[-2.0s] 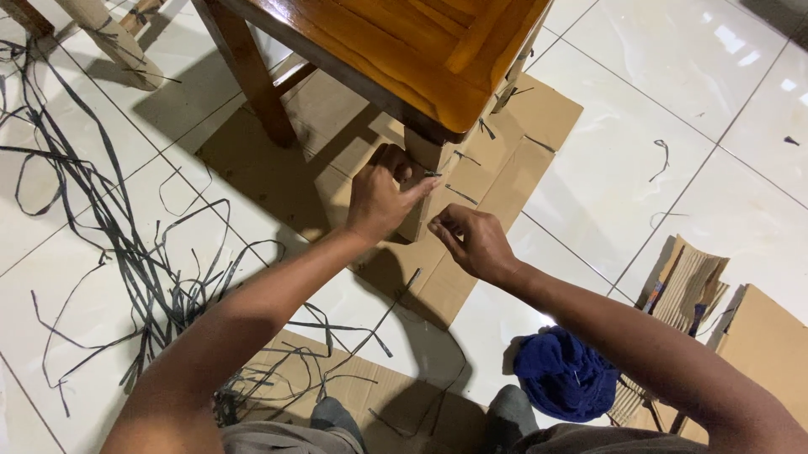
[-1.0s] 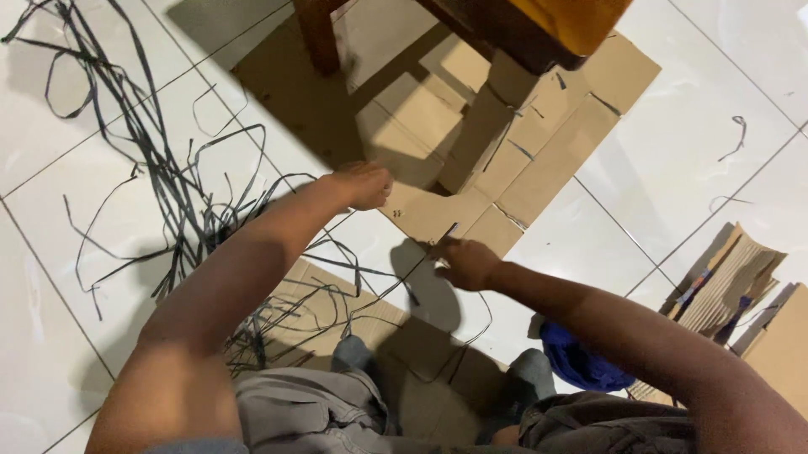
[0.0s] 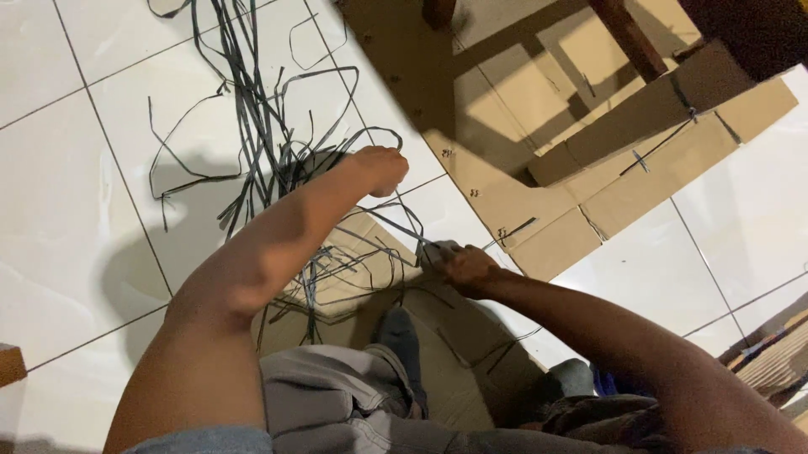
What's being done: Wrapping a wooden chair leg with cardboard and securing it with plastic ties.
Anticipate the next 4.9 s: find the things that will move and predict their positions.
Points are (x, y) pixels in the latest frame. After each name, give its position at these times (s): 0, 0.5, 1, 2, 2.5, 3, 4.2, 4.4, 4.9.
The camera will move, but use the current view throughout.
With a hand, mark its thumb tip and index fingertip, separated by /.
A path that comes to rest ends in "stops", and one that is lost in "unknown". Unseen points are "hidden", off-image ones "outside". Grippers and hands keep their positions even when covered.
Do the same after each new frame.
black plastic tie strip: (462, 261) (494, 220) (605, 207) (619, 171) (598, 180) (592, 173) (589, 171) (592, 172) (590, 184)
left hand: (394, 186)/(389, 183) (490, 211)/(469, 221) (528, 172)/(527, 183) (619, 170)/(593, 137) (571, 184)/(578, 128) (573, 150)/(571, 132) (555, 167)/(558, 165) (557, 166)/(557, 163) (561, 172)/(561, 165)
right hand: (450, 277)/(451, 274) (491, 232)/(491, 230) (616, 218)/(617, 219) (624, 165)/(614, 161) (596, 181)/(624, 152) (591, 172)/(612, 162) (586, 173)/(605, 161) (603, 181)/(611, 166) (596, 198)/(588, 190)

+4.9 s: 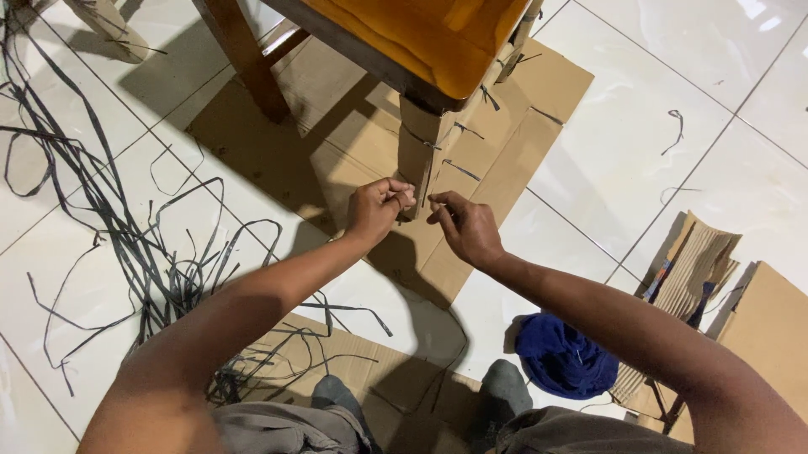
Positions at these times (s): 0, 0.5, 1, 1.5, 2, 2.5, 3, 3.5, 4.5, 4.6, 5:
left hand: (411, 194)/(411, 188) (421, 202)/(418, 196) (421, 211)/(421, 207) (419, 216)/(421, 213) (408, 211)/(418, 203) (409, 205)/(412, 202) (410, 191)/(411, 186) (405, 197)/(408, 187) (405, 194)/(410, 188) (402, 193)/(408, 186) (413, 202)/(416, 191)
right hand: (437, 206)/(431, 201) (428, 217)/(427, 222) (427, 228)/(427, 230) (422, 198)/(428, 203) (429, 200)/(429, 202) (429, 205)/(423, 197) (429, 206)/(430, 202) stops

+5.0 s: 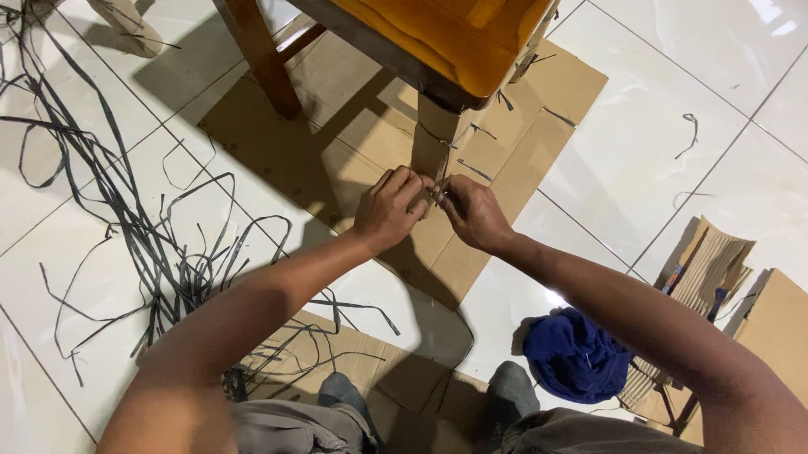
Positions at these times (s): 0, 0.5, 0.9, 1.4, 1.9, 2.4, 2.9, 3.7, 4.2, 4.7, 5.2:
left hand: (422, 199)/(425, 187) (417, 193)/(412, 193) (415, 192)/(412, 193) (404, 185)/(411, 183) (406, 188)/(423, 188) (404, 187)/(418, 190) (402, 180)/(419, 179) (406, 188)/(409, 193) (414, 193)/(415, 198) (413, 185)/(423, 185) (427, 176)/(431, 178)
right hand: (437, 199)/(439, 197) (440, 199)/(443, 195) (445, 198)/(446, 188) (453, 180)/(455, 178) (451, 178)/(457, 176) (453, 177)/(460, 178) (455, 194)/(458, 192) (455, 190)/(457, 186) (439, 193)/(435, 188) (441, 188)/(441, 190) (438, 185)/(437, 187)

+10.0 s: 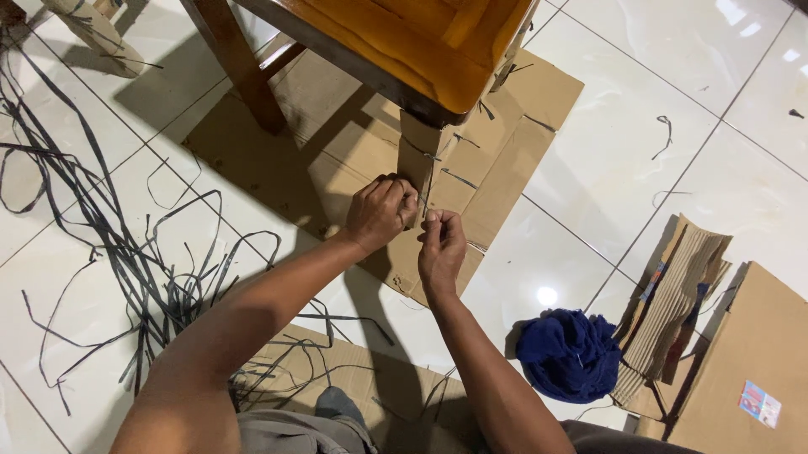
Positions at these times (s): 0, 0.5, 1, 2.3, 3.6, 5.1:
left hand: (411, 197)/(407, 194) (406, 198)/(402, 201) (419, 202)/(418, 209) (385, 228)/(385, 227) (268, 278)/(271, 278) (284, 274)/(278, 288)
right hand: (435, 213)/(431, 219) (433, 218)/(428, 223) (426, 222)/(420, 226) (399, 257)/(395, 265) (326, 315)/(323, 310) (301, 305)/(298, 305)

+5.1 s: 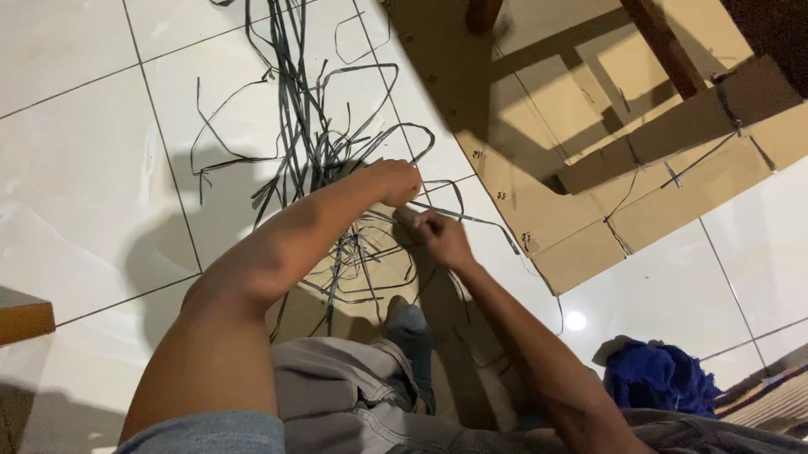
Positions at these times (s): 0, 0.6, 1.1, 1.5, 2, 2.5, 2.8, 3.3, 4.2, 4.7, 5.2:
black plastic tie strip: (412, 227) (401, 224) (479, 172) (529, 198) (562, 232) (566, 228) (598, 219) (604, 206) (582, 200) (564, 207) (565, 214)
left hand: (416, 189)/(404, 200) (413, 189)/(403, 195) (464, 173)/(463, 178) (510, 175)/(508, 182) (556, 213)/(549, 215) (547, 205)/(539, 208) (555, 182)/(555, 186) (551, 166)/(554, 166) (553, 166)/(548, 163) (528, 192)/(523, 192) (557, 210)/(548, 203)
right hand: (419, 226)/(415, 225) (412, 227)/(404, 225) (492, 181)/(492, 175) (538, 218)/(541, 218) (589, 236)/(590, 220) (578, 245)/(579, 248) (651, 250)/(652, 250) (626, 218)/(619, 226) (608, 209)/(600, 213) (601, 232)/(595, 233) (576, 233)/(574, 227)

